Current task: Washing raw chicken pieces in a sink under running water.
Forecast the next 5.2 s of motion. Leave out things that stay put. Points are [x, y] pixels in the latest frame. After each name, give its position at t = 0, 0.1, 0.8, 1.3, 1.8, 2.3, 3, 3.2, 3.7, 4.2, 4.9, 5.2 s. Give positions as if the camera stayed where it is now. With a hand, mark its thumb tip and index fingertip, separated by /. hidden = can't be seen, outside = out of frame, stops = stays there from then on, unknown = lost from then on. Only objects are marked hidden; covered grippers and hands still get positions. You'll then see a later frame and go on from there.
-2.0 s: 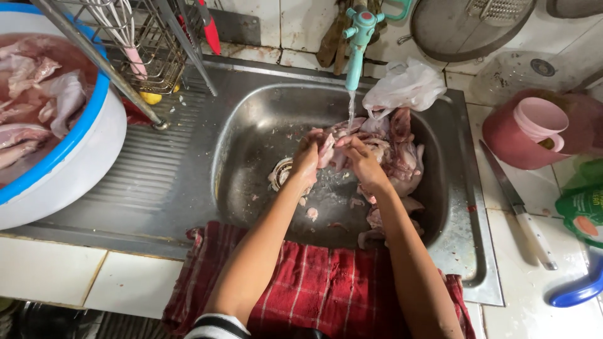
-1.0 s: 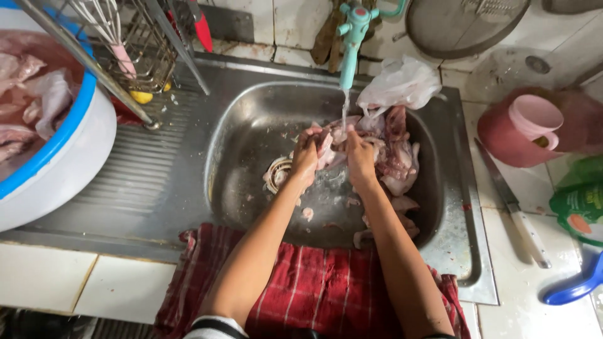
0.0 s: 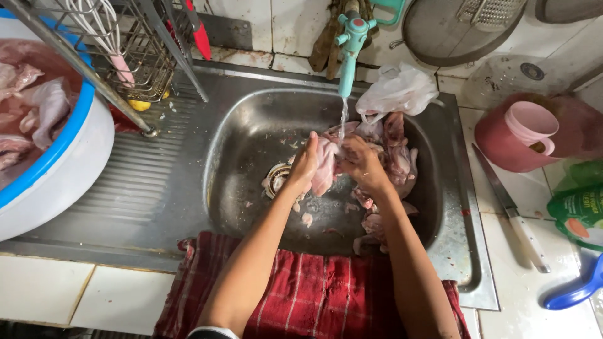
raw chicken wing piece: [324, 165] [325, 167] [332, 163] [334, 156] [334, 175] [334, 175] [335, 177] [335, 174] [330, 154] [332, 153] [324, 145] [321, 146]
left hand: [319, 130]/[332, 138] [320, 131]/[331, 141] [341, 152]/[337, 146] [333, 154]/[332, 148] [316, 146]/[319, 144] [324, 153]/[325, 147] [329, 157]/[331, 153] [327, 154]/[326, 150] [323, 144]/[318, 144] [317, 149]/[318, 149] [327, 134]/[324, 133] [331, 130]/[331, 129]
right hand: [339, 162]/[333, 143] [335, 161]/[330, 142] [338, 161]/[339, 151] [336, 154]/[337, 152] [336, 165]/[338, 157] [342, 169]/[341, 159] [344, 170]/[343, 160] [344, 168]/[342, 160] [359, 148]/[361, 142] [350, 130]/[347, 121] [323, 156]/[331, 142] [326, 146]/[334, 152]

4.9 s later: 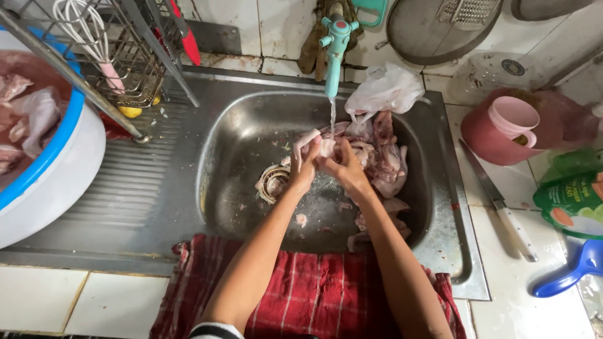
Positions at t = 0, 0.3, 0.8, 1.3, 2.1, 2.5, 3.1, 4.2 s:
raw chicken wing piece: [316, 146] [313, 148] [325, 151] [320, 161] [337, 186] [355, 180] [360, 183] [303, 153]
left hand: [319, 135]/[316, 135] [323, 131]/[323, 130] [313, 136]/[313, 144] [303, 128]/[313, 140] [313, 146]/[319, 155] [331, 160]/[338, 146] [334, 152]/[333, 143] [297, 136]/[296, 139]
right hand: [316, 157]/[323, 143] [318, 147]/[326, 153] [348, 138]/[333, 152] [331, 144]/[329, 156] [332, 158]/[336, 167] [351, 148]/[354, 159] [355, 149]/[359, 156] [322, 148]/[324, 149]

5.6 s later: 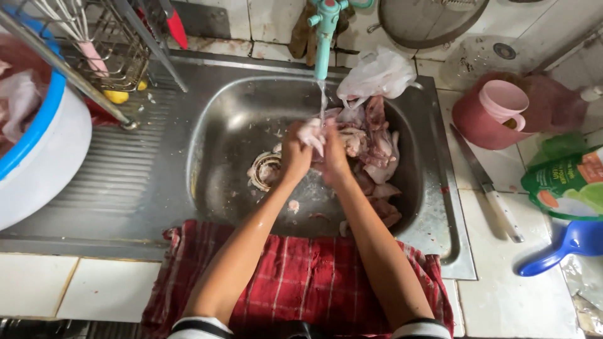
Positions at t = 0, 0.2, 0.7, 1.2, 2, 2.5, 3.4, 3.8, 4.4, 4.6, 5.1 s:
raw chicken wing piece: [313, 137] [319, 146] outside hidden hidden hidden hidden hidden hidden hidden hidden
raw chicken piece with pale skin: [352, 142] [352, 142] [342, 140] [309, 158] [314, 126] [313, 120] [317, 134] [317, 137] [319, 139] stops
left hand: [312, 140]/[311, 126] [315, 145]/[319, 134] outside [205, 119]/[200, 110] [313, 124]/[310, 117] [305, 120]/[303, 123] [323, 143]/[315, 121] [316, 148]/[320, 125] [314, 145]/[316, 126] [314, 149]/[316, 129] [314, 153]/[322, 135]
right hand: [338, 122]/[329, 126] [319, 134]/[312, 144] [342, 149]/[348, 133] [329, 140]/[316, 152] [325, 143]/[321, 115] [335, 136]/[336, 111] [323, 144]/[322, 135] [328, 134]/[325, 139] [347, 124]/[341, 131] [326, 138]/[323, 124] [320, 148]/[324, 141]

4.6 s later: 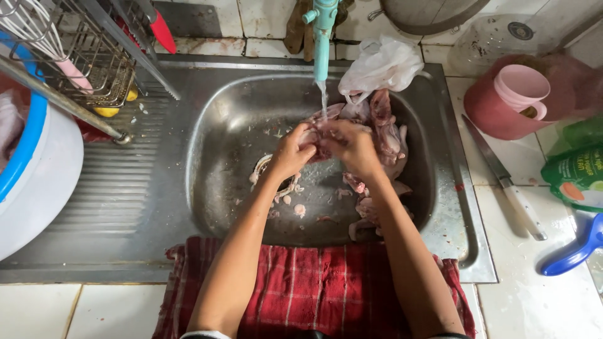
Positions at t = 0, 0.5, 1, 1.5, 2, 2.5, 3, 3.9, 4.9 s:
raw chicken piece with pale skin: [317, 141] [316, 144] [319, 149] [312, 133] [313, 138] [308, 137] [305, 127] [308, 141] [316, 147]
left hand: [315, 150]/[315, 129] [314, 154]/[322, 135] [321, 158]/[324, 138] [308, 144]/[309, 123] [315, 151]/[318, 132] [315, 144]/[315, 128] [302, 137]/[299, 118] [314, 132]/[309, 119] [324, 143]/[319, 127]
right hand: [326, 139]/[322, 124] [321, 149]/[324, 141] [357, 136]/[354, 131] [332, 133]/[330, 126] [326, 142]/[325, 136] [354, 140]/[347, 138] [323, 138]/[320, 141] [341, 152]/[331, 135] [331, 128]/[324, 138]

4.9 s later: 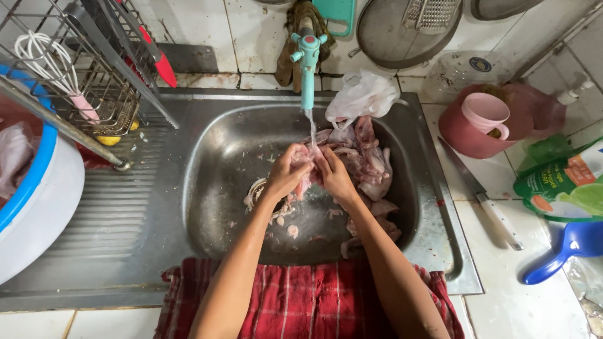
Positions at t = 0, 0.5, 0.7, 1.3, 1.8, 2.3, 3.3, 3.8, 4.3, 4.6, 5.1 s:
raw chicken piece with pale skin: [303, 171] [304, 165] [304, 169] [309, 157] [312, 166] [304, 167] [307, 174] [306, 188] [315, 183] [317, 162] [298, 159]
left hand: [311, 167]/[306, 153] [304, 163]/[301, 162] [294, 162]/[294, 161] [295, 145]/[291, 148] [310, 173]/[300, 155] [289, 151]/[298, 162] [293, 151]/[298, 157] [307, 159]/[305, 170] [302, 152]/[307, 157] [311, 154]/[303, 163] [289, 144]/[289, 139]
right hand: [317, 154]/[311, 163] [313, 168]/[315, 163] [316, 176]/[315, 162] [330, 143]/[323, 138] [334, 149]/[333, 150] [318, 156]/[319, 161] [325, 174]/[324, 167] [299, 189]/[304, 183] [316, 179]/[310, 183] [324, 151]/[325, 170] [344, 144]/[333, 148]

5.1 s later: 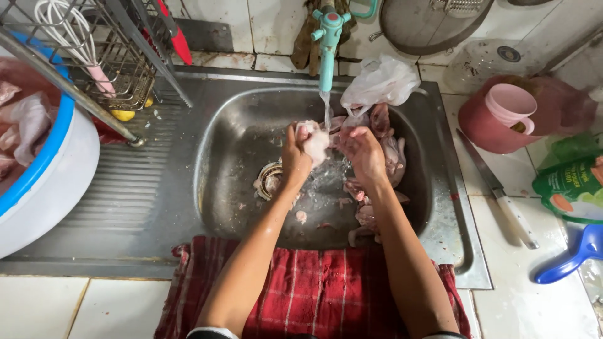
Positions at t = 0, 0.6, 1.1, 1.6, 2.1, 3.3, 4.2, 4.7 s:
raw chicken piece with pale skin: [314, 142] [324, 136] [324, 146] [314, 151] [329, 147] [5, 102] hidden hidden
plump raw chicken piece: hidden hidden hidden hidden hidden [324, 172] [321, 137] [325, 149]
left hand: [305, 126]/[305, 121] [311, 129]/[315, 124] [323, 153]/[320, 127] [302, 130]/[304, 142] [327, 127]/[329, 133] [6, 105]/[13, 100] [326, 130]/[318, 135] [318, 136]/[317, 140]
right hand: [361, 128]/[350, 133] [322, 145]/[330, 133] [340, 135]/[334, 151] [324, 141]/[332, 156] [340, 123]/[333, 129] [328, 176]/[337, 176] [313, 139]/[329, 126] [347, 133]/[339, 126]

